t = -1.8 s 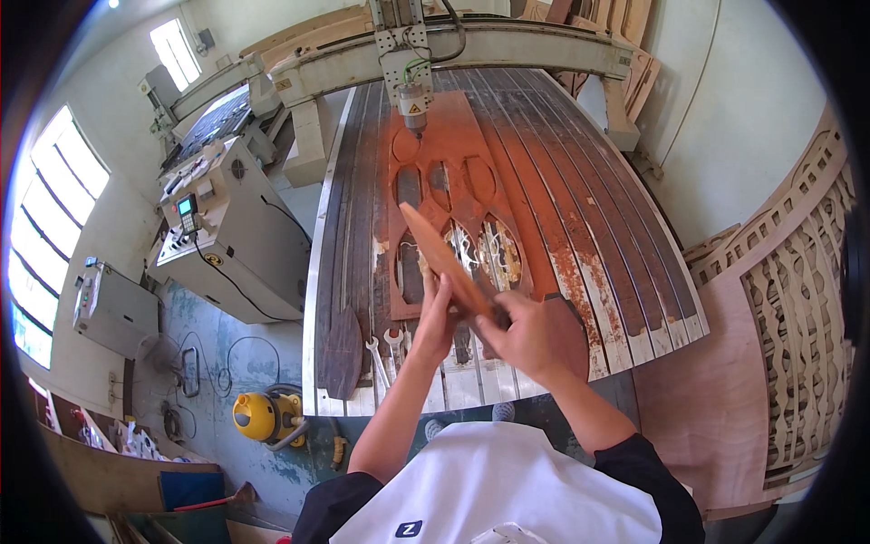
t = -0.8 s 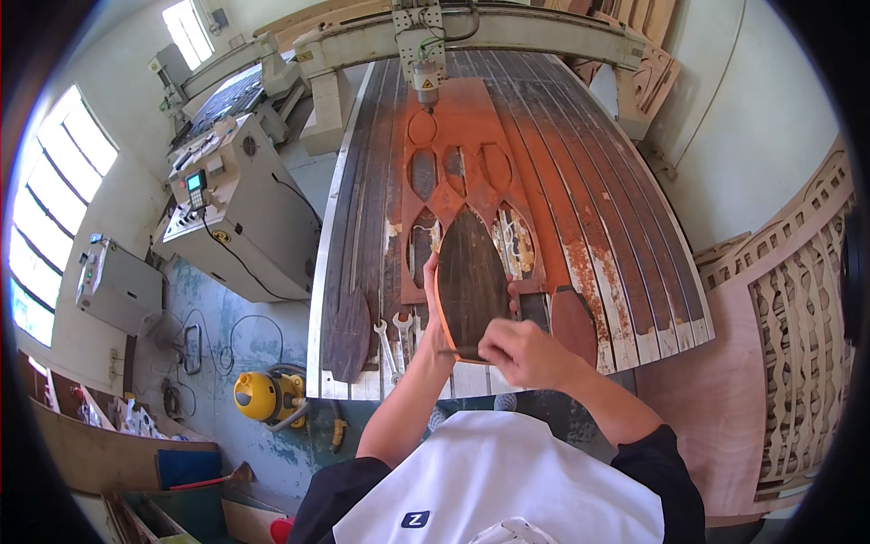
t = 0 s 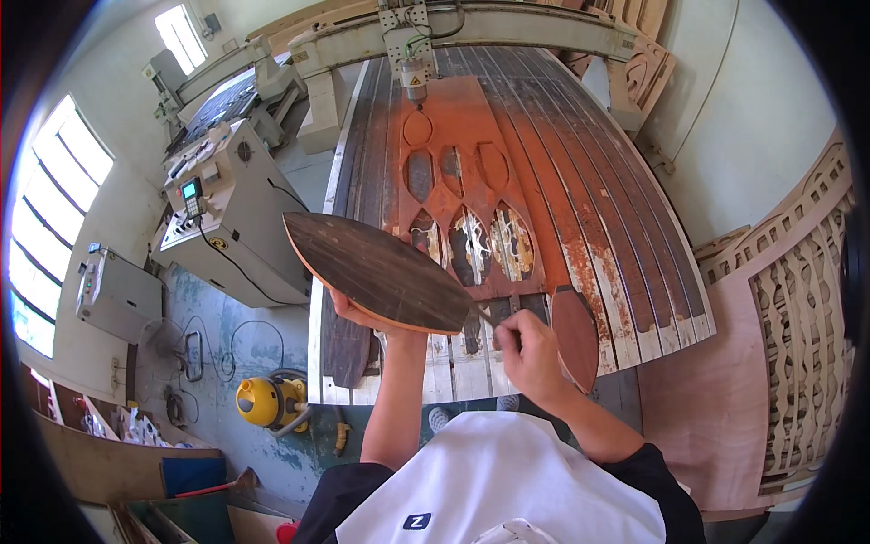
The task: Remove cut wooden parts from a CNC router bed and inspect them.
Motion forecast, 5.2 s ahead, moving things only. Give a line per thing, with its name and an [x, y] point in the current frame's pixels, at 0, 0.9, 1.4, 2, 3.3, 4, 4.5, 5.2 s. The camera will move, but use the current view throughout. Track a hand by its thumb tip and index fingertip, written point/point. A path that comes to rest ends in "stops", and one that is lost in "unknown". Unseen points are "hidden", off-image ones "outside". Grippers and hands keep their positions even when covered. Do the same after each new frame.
leaf-shaped wooden piece: [377, 273] [414, 282] [518, 304] [561, 344] [574, 330] [578, 324] stops
thin metal scraper blade: [485, 317] [477, 337] [577, 339] hidden hidden hidden hidden hidden
left hand: [334, 290]/[360, 234] [368, 271]/[410, 259] [472, 298]/[475, 293] [509, 343]/[504, 344] [562, 343]/[559, 340] [424, 407]/[424, 408] [413, 520]/[413, 523] [370, 523]/[371, 524]
right hand: [502, 331]/[508, 332] [475, 344]/[488, 328] [564, 352]/[566, 355] [611, 352]/[609, 358] [586, 324]/[585, 326] [541, 344]/[542, 339] [511, 341]/[515, 333] [373, 385]/[369, 373]

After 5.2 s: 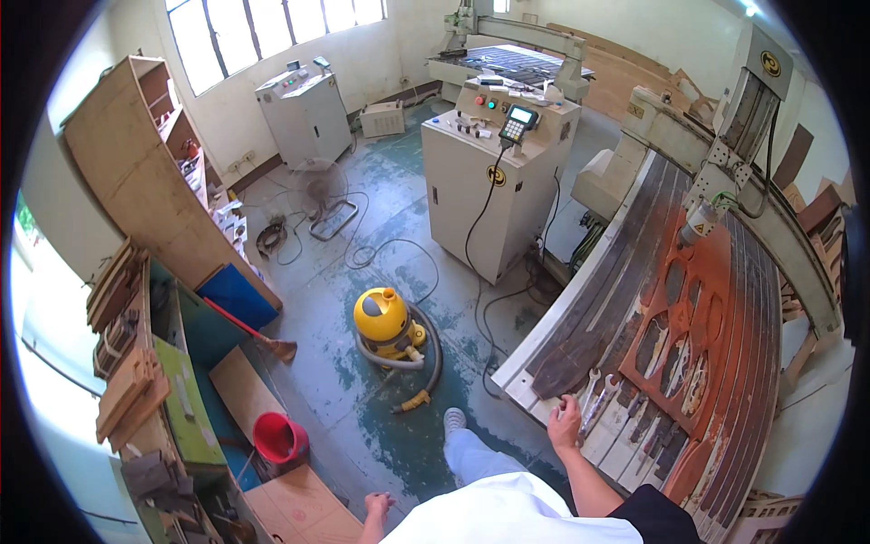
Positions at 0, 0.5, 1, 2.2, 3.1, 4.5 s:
left hand: [388, 495]/[386, 495] [333, 447]/[333, 449] [282, 383]/[282, 386] [295, 238]/[296, 240] [367, 142]/[367, 145] [404, 92]/[404, 94]
right hand: [558, 409]/[565, 398] [463, 343]/[466, 337] [400, 302]/[404, 302] [387, 235]/[388, 237] [436, 169]/[436, 171] [463, 102]/[462, 104]

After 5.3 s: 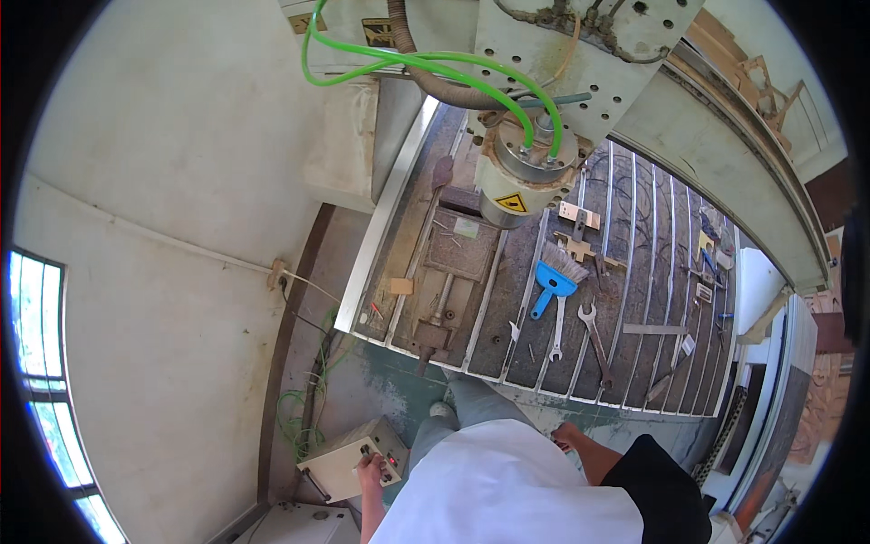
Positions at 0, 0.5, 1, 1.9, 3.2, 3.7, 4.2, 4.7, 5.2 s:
left hand: [379, 457]/[380, 455] [374, 456]/[376, 457] [411, 445]/[411, 444] [437, 457]/[433, 451] [541, 476]/[537, 474] [563, 537]/[559, 538] outside outside outside
right hand: [550, 435]/[552, 440] [549, 454]/[549, 462] [562, 460]/[561, 463] [580, 448]/[579, 454] outside outside outside outside outside

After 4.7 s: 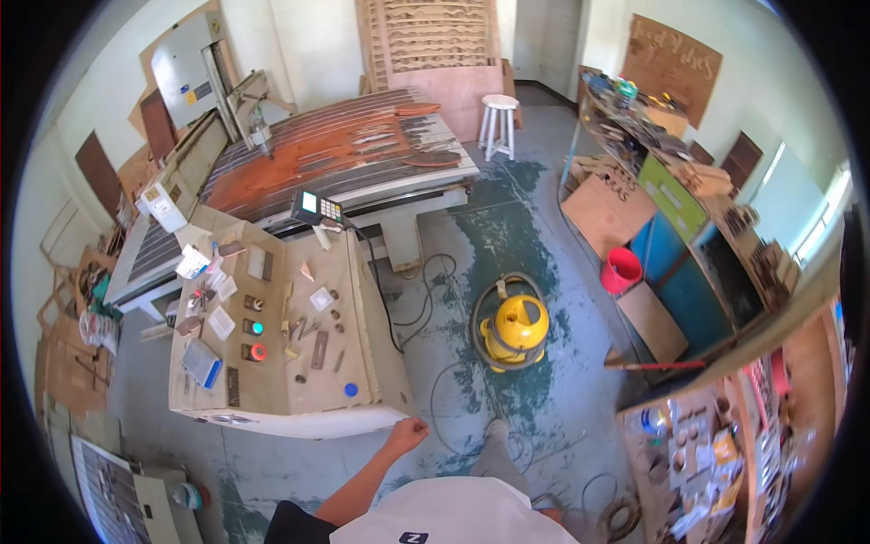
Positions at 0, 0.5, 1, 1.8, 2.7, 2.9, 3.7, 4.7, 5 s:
left hand: [427, 429]/[425, 426] [427, 333]/[422, 329] [342, 236]/[317, 248] [340, 248]/[315, 263] [324, 256]/[303, 280] [310, 247]/[296, 268] [330, 182]/[321, 183] [301, 228]/[295, 232] [283, 224]/[279, 226]
right hand: [544, 499]/[542, 501] [576, 363]/[575, 365] [528, 317]/[528, 320] [446, 230]/[449, 234] [443, 195]/[444, 198] [446, 174]/[446, 173] [419, 174]/[420, 169] [285, 188]/[290, 180] [290, 183]/[292, 181]

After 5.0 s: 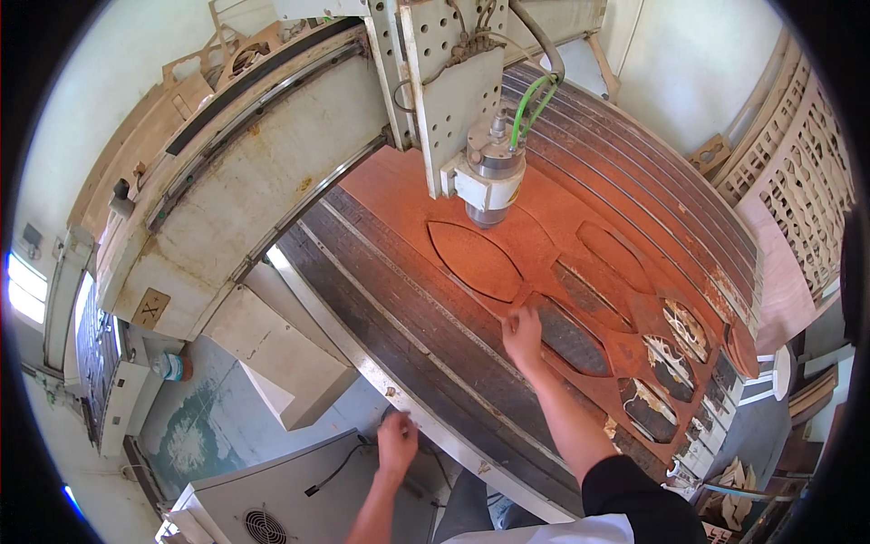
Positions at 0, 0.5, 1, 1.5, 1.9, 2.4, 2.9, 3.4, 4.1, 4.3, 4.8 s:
leaf-shaped wooden piece: [476, 261] [467, 255] [459, 260] [452, 255] [447, 253] [438, 247] [450, 233] [449, 244] [543, 329] [600, 417] outside
left hand: [415, 422]/[409, 414] [440, 252]/[438, 244] [455, 243]/[456, 226] [442, 235]/[446, 223] [435, 234]/[445, 222] [421, 228]/[432, 224] [427, 226]/[436, 220] [431, 245]/[444, 236] [490, 332]/[514, 321] [540, 417]/[564, 408] outside
right hand: [508, 319]/[515, 316] [556, 437]/[560, 438] [565, 451]/[569, 448] [564, 446]/[569, 442] [561, 445]/[566, 440] [564, 452]/[569, 447] [564, 457]/[569, 451] [564, 459]/[570, 454] [584, 485]/[586, 476] [595, 536]/[604, 522] outside

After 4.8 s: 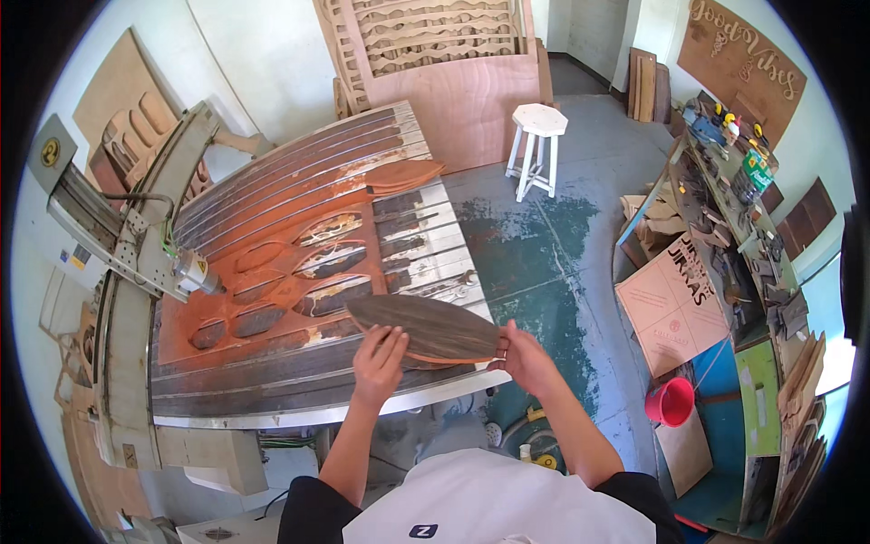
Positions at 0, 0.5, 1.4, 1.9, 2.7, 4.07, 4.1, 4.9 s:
leaf-shaped wooden piece: [428, 329] [507, 247] [496, 192] [448, 248] [393, 270] [368, 250] [369, 249] [375, 243]
thin metal scraper blade: hidden hidden hidden hidden [410, 237] [399, 188] [400, 187] [397, 171]
left hand: [392, 352]/[400, 334] [458, 277]/[452, 267] [497, 204]/[481, 210] [442, 267]/[432, 239] [395, 297]/[383, 278] [368, 249]/[359, 262] [368, 248]/[359, 260] [375, 248]/[366, 257]
right hand: [502, 329]/[487, 333] [554, 279]/[552, 273] [546, 203]/[538, 200] [505, 228]/[496, 227] [421, 235]/[416, 230] [405, 179]/[406, 177] [408, 179]/[408, 177] [407, 169]/[406, 166]

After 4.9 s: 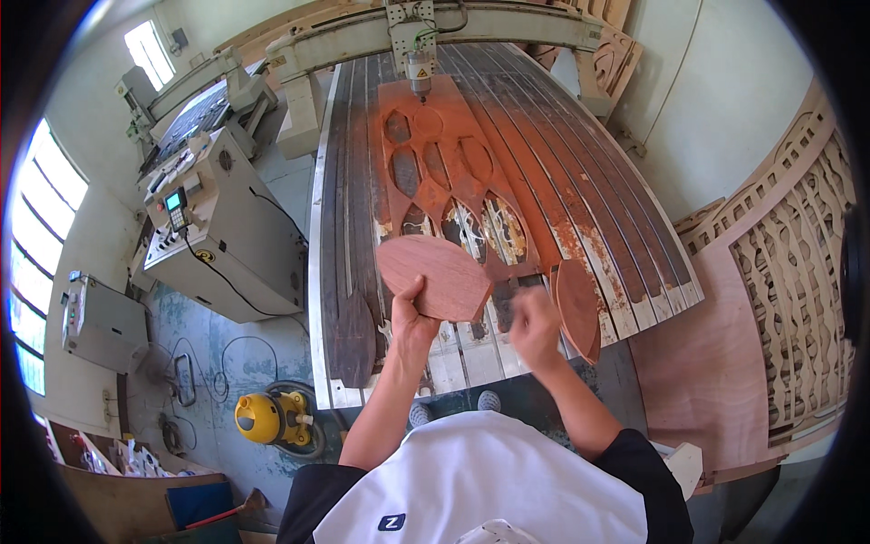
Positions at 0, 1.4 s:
leaf-shaped wooden piece: [434, 277] [482, 290]
thin metal scraper blade: [506, 294] [501, 203]
left hand: [419, 277]/[422, 270] [478, 305]/[473, 266]
right hand: [513, 309]/[514, 305] [517, 216]/[524, 221]

